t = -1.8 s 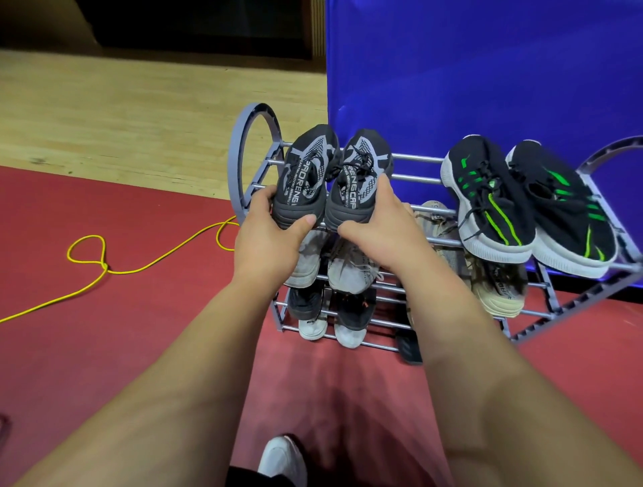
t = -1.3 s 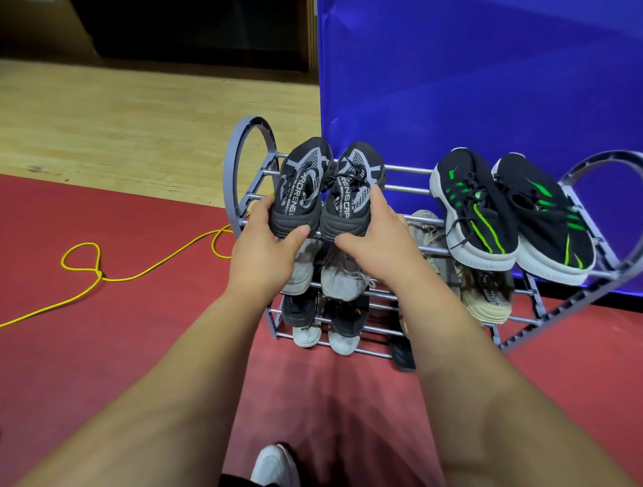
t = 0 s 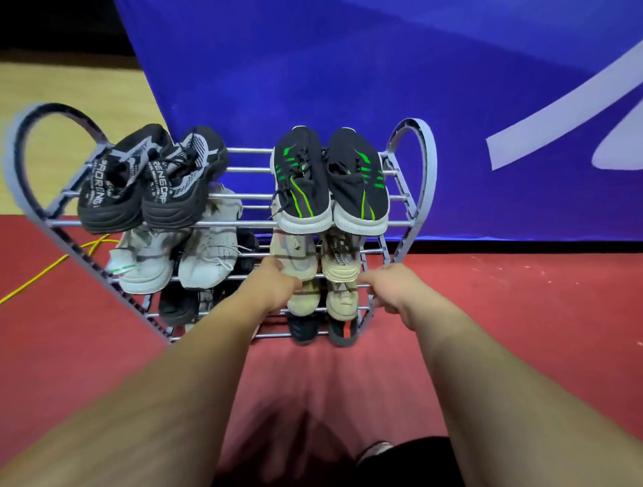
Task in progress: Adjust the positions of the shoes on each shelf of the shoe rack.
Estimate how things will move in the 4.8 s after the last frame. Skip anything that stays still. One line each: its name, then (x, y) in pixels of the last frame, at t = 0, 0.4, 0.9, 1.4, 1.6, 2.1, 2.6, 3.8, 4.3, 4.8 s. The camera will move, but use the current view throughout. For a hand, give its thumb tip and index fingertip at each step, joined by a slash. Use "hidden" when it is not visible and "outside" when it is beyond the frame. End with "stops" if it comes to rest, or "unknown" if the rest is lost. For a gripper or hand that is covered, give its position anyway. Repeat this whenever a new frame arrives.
beige chunky sneaker: (294, 251) (294, 253) (280, 250) (269, 257) (260, 267) (253, 272) (314, 256) (372, 248) (362, 249) (347, 259)
beige chunky sneaker: (341, 255) (341, 255) (348, 256) (341, 247) (349, 241) (349, 241) (349, 241) (343, 258) (297, 259) (296, 254)
left hand: (306, 285)/(284, 268) (293, 271)/(295, 273) (271, 272)/(275, 271) (235, 268)/(237, 266) (213, 271)/(215, 269) (190, 259)/(197, 260) (245, 243)/(265, 253) (342, 266)/(343, 275) (291, 269)/(294, 279) (318, 274)/(287, 268)
right hand: (358, 281)/(366, 287) (349, 267)/(357, 267) (353, 270)/(348, 271) (334, 258)/(333, 267) (323, 251)/(325, 275) (306, 247)/(296, 265) (353, 259)/(338, 264) (374, 238)/(366, 237) (362, 237)/(358, 234) (337, 262)/(338, 273)

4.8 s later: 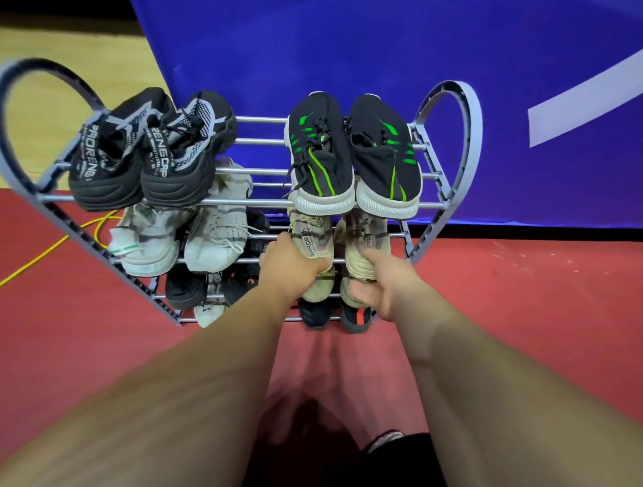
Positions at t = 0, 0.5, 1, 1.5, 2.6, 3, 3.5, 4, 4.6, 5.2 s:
beige chunky sneaker: (311, 237) (318, 238) (321, 237) (325, 237) (289, 228) stops
white sneaker with green heel stripe: (149, 240) (149, 240) (149, 240) (149, 240) (148, 235) (150, 237) (167, 235) (176, 231) (193, 243) (186, 216)
white sneaker with green heel stripe: (219, 223) (219, 223) (219, 223) (219, 223) (219, 223) (209, 235) (220, 222) (225, 207) (226, 224) (208, 255)
left hand: (336, 260)/(301, 251) (334, 264)/(306, 247) (338, 261)/(309, 244) (346, 258)/(312, 241) (150, 259)/(106, 258) (151, 250)/(134, 254) (172, 254)/(151, 253) (170, 239)/(168, 241) (177, 255)/(177, 253) (106, 220)/(149, 231)
right hand: (356, 246)/(356, 259) (358, 254)/(382, 256) (356, 247)/(372, 249) (362, 249)/(375, 252) (211, 262)/(222, 293) (204, 258)/(208, 271) (226, 253)/(220, 256) (234, 239)/(219, 239) (249, 248)/(241, 232) (272, 256)/(265, 254)

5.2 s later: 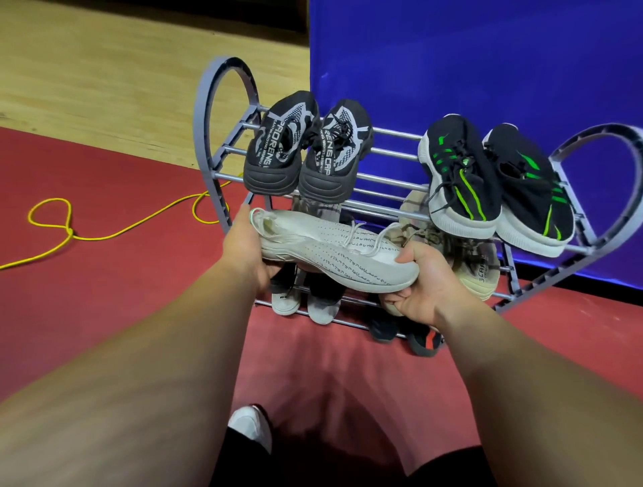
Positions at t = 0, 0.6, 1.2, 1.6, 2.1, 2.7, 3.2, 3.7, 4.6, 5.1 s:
white sneaker with green heel stripe: (318, 208) (318, 208) (317, 256) (341, 233) (341, 234) (331, 233) (327, 232) (326, 232) (328, 224) (328, 224)
white sneaker with green heel stripe: (334, 251) (300, 254) (265, 238) (267, 228) (281, 229) stops
cream sneaker with lime streak: (380, 249) (380, 249) (380, 249) (380, 249) (380, 249) (380, 249) (380, 249) (380, 249) (380, 249) (429, 296)
left hand: (254, 202)/(278, 218) (245, 235)/(254, 243) (211, 249)/(224, 248) (244, 249)/(259, 243) (272, 240)/(277, 249) (270, 240)/(275, 245) (270, 236)/(275, 240) (264, 245)/(275, 254) (400, 308)/(395, 314) (400, 304)/(396, 308)
right hand: (396, 265)/(382, 261) (354, 237)/(339, 230) (318, 245)/(312, 275) (338, 249)/(325, 266) (333, 254)/(334, 266) (328, 250)/(335, 238) (328, 245)/(335, 236) (330, 241)/(336, 239) (480, 332)/(478, 328) (470, 324)/(464, 320)

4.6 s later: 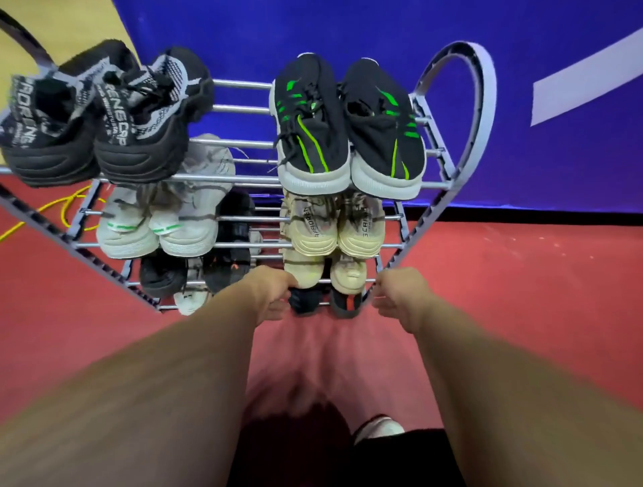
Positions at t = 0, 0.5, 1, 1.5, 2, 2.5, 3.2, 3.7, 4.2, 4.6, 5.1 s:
cream sneaker with lime streak: (301, 265) (305, 270) (288, 262) (243, 276) (254, 295) (298, 272) (305, 272) (311, 274) (318, 271) stops
left hand: (297, 282)/(295, 289) (304, 276)/(304, 280) (277, 282)/(281, 279) (200, 295)/(212, 293) (190, 302)/(204, 300) (253, 262)/(260, 268) (298, 285)/(295, 278) (303, 291)/(304, 280) (313, 287)/(301, 270) (314, 282)/(298, 267) (313, 280)/(296, 268)
right hand: (379, 287)/(376, 283) (372, 281)/(366, 278) (341, 296)/(338, 300) (318, 299)/(322, 304) (302, 278)/(310, 296) (340, 276)/(333, 287) (302, 292)/(307, 298) (349, 282)/(350, 289) (359, 289)/(356, 275) (359, 283)/(356, 279) (355, 285)/(352, 287)

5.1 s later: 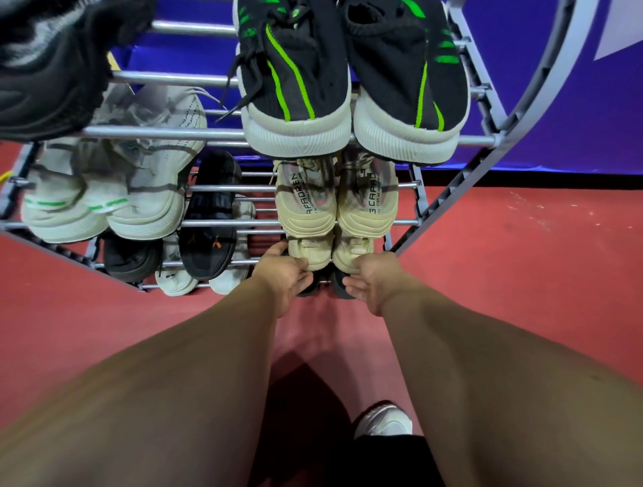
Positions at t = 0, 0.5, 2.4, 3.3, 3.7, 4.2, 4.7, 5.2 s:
cream sneaker with lime streak: (310, 252) (255, 218) stops
black shoe with orange marks: (210, 217) (210, 217) (179, 264) (104, 426) (91, 387) (158, 331) (208, 247) (194, 245)
left hand: (308, 261)/(290, 245) (243, 270)/(251, 276) (152, 284)/(153, 288) (19, 405)/(13, 367) (35, 424)/(48, 424) (136, 359)/(139, 377) (183, 259)/(200, 279) (137, 265)/(139, 274)
right hand: (358, 265)/(355, 266) (256, 300)/(264, 301) (206, 288)/(210, 301) (243, 329)/(244, 290) (220, 263)/(220, 273) (218, 278)/(220, 281) (225, 273)/(223, 268) (210, 253)/(227, 253)

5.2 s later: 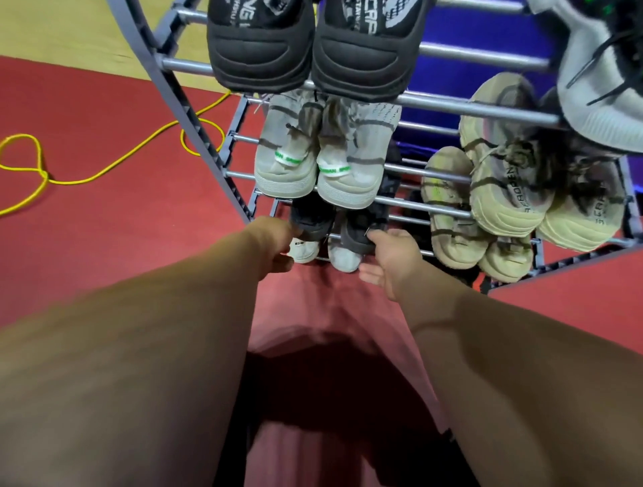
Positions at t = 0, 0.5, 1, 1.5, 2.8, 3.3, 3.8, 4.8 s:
black shoe with orange marks: (366, 221) (364, 223) (347, 224) (342, 226) (342, 226) (345, 220) stops
left hand: (304, 229)/(299, 238) (308, 224)/(312, 225) (294, 231)/(305, 227) (264, 225)/(270, 220) (254, 226)/(261, 224) unknown
right hand: (366, 231)/(375, 234) (368, 235)/(369, 229) (353, 229)/(357, 224) (350, 229)/(351, 232) (353, 252)/(353, 259) (351, 230)/(362, 220) (347, 240)/(357, 219) (362, 272)/(357, 276)

